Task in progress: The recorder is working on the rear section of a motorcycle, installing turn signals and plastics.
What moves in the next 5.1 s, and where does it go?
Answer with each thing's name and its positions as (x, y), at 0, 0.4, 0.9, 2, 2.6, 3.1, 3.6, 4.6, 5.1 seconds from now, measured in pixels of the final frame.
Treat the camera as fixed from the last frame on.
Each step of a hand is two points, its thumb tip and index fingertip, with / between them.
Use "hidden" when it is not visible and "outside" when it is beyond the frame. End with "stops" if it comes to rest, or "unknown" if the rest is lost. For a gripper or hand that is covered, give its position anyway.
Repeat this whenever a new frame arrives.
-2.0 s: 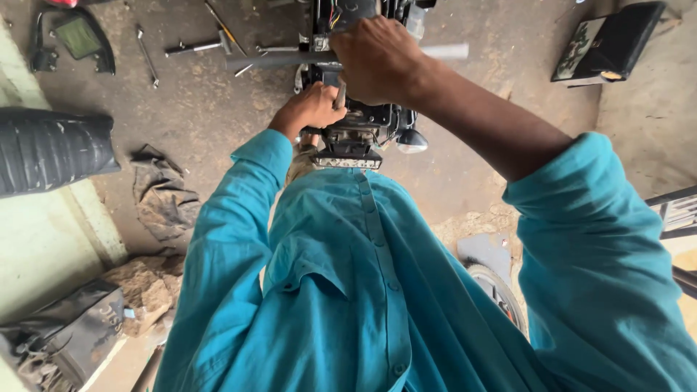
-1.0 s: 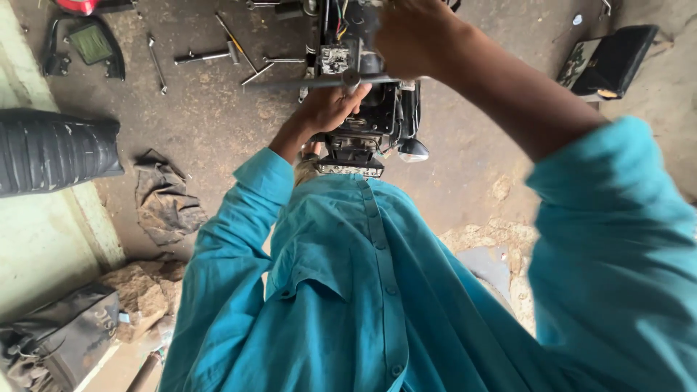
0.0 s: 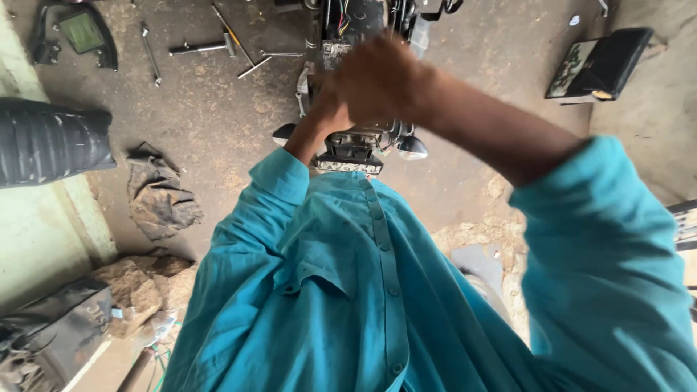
T-handle socket wrench: (367, 78) (362, 64) (365, 67) (364, 62) (357, 82) (371, 81) (364, 83) (374, 71) (372, 77)
left hand: (383, 93)/(374, 99) (375, 78)/(361, 96) (377, 80)/(364, 100) (371, 90)/(365, 93) (364, 101)/(360, 111) (349, 123)/(343, 112) (305, 63)/(292, 92) (319, 16)/(292, 46) outside/(315, 14)
right hand: (374, 112)/(369, 93) (405, 144)/(378, 128) (429, 119)/(405, 117) (339, 91)/(345, 82) (326, 94)/(337, 66) (362, 67)/(371, 69) (342, 95)/(363, 70) (387, 90)/(407, 104) (382, 114)/(392, 130)

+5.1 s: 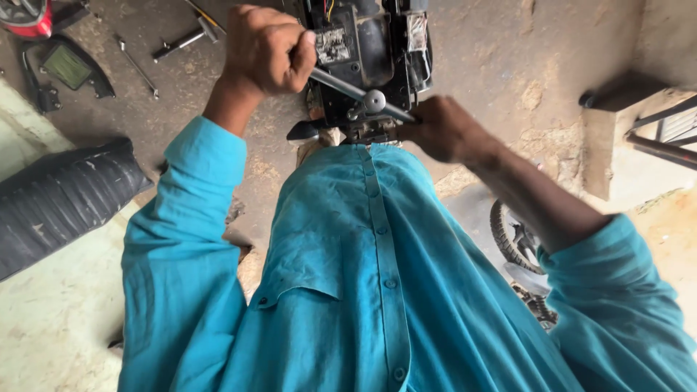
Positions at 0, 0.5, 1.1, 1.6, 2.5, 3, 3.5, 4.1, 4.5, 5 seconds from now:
T-handle socket wrench: (374, 101) (364, 94) (372, 80) (424, 101) (423, 115) (424, 109) (451, 88) (450, 83) (451, 84) (543, 201)
left hand: (304, 32)/(292, 53) (288, 46)/(275, 51) (363, 121)/(352, 112) (403, 113)/(393, 105) (337, 108)/(337, 107) (364, 31)/(336, 70) unknown
right hand: (393, 134)/(407, 145) (351, 94)/(366, 84) (362, 92)/(378, 83) (417, 105)/(430, 100) (395, 131)/(398, 107) (407, 125)/(418, 110) (417, 96)/(417, 88) (434, 85)/(439, 80) (432, 86)/(439, 82) (521, 182)/(513, 173)

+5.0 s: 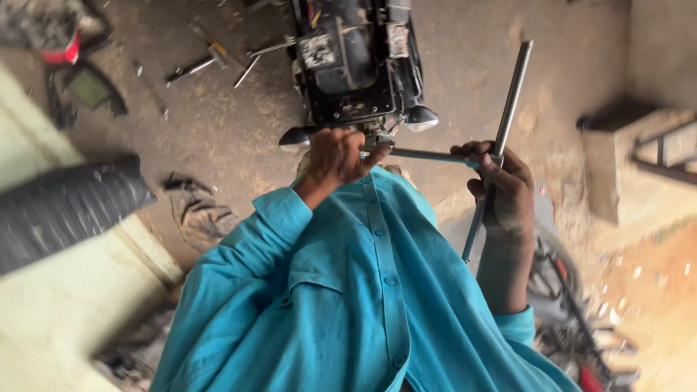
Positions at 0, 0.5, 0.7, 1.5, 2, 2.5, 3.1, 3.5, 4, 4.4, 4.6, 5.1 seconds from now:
T-handle socket wrench: (495, 159) (548, 193) (486, 207) (185, 268) (158, 150) (160, 83) (139, 63) (139, 63) (139, 63) (139, 63) (139, 63) hidden
long steel spanner: hidden (344, 232) (329, 234) (146, 253) (152, 113) (159, 65) (134, 68) (134, 68) (134, 68) (134, 68) hidden hidden
left hand: (388, 151)/(354, 157) (335, 245)/(313, 265) (320, 260)/(325, 275) (176, 272)/(173, 269) (175, 272)/(174, 272) (159, 197)/(162, 196) (177, 128)/(177, 129) (173, 121)/(175, 121) (109, 187)/(104, 180) (88, 190)/(89, 187) (145, 138)/(147, 138) (291, 19)/(310, 37)
right hand: (484, 157)/(477, 149) (537, 154)/(530, 161) (471, 184)/(451, 171) (186, 241)/(182, 242) (166, 124)/(173, 132) (174, 92)/(178, 95) (183, 67)/(182, 60) (181, 75)/(184, 72) (162, 161)/(178, 167) (150, 216)/(160, 224) (217, 183)/(219, 192) (316, 113)/(320, 105)

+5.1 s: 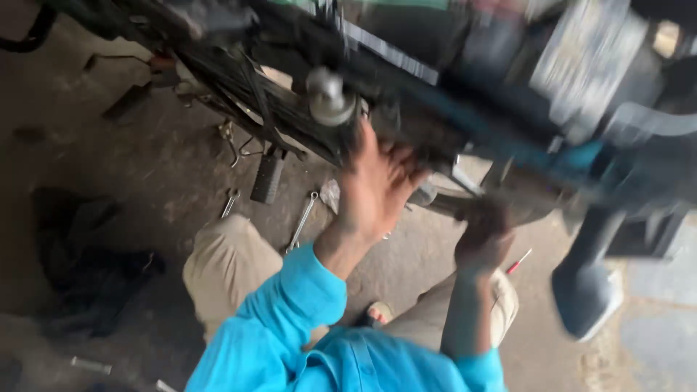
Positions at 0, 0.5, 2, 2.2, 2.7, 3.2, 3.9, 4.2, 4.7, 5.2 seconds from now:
left hand: (360, 131)/(405, 130) (312, 115)/(399, 125) (335, 119)/(377, 110) (333, 120)/(379, 109) (327, 122)/(373, 111) (314, 135)/(372, 116) (299, 155)/(365, 127) (301, 161)/(368, 128) (305, 164)/(365, 128) (307, 172)/(362, 132)
right hand: (507, 229)/(484, 214) (471, 259)/(456, 242) (344, 120)/(344, 107) (343, 112)/(345, 113) (340, 124)/(336, 114) (344, 124)/(345, 133) (345, 112)/(347, 119) (350, 129)/(347, 110) (349, 108)/(351, 117) (338, 116)/(362, 119)

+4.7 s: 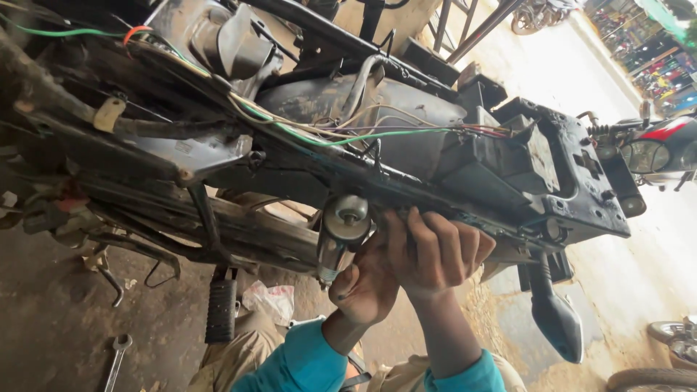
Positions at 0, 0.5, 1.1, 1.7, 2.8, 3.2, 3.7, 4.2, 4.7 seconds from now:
left hand: (347, 270)/(388, 221) (354, 277)/(386, 225) (353, 280)/(393, 227) (356, 281)/(391, 223) (360, 284)/(393, 226) (352, 283)/(382, 222) (373, 269)/(408, 229) (483, 302)/(481, 305) (525, 265)/(569, 258)
right hand: (396, 208)/(412, 215) (387, 217)/(419, 215) (390, 213)/(408, 225) (398, 215)/(411, 220) (396, 215)/(413, 232) (389, 219)/(416, 221) outside (527, 375)/(521, 358) (621, 317)/(623, 307)

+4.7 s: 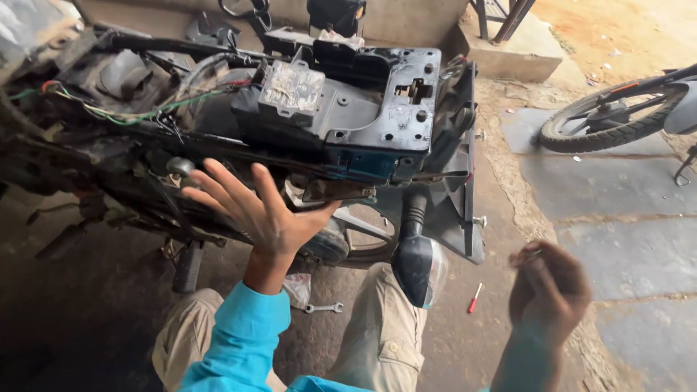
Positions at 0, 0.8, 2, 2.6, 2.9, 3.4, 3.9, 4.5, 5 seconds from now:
left hand: (347, 201)/(256, 166) (347, 207)/(250, 170) (346, 207)/(248, 165) (344, 208)/(246, 166) (345, 209)/(243, 165) (345, 212)/(242, 166) (384, 260)/(368, 223) (392, 231)/(400, 230) (385, 219)/(389, 207)
right hand: (538, 264)/(539, 252) (422, 194)/(410, 182) (410, 178)/(415, 174) (403, 181)/(408, 173) (401, 185)/(419, 178) (408, 181)/(414, 176) (408, 183)/(411, 176) (456, 170)/(472, 111) (437, 149)/(427, 104)

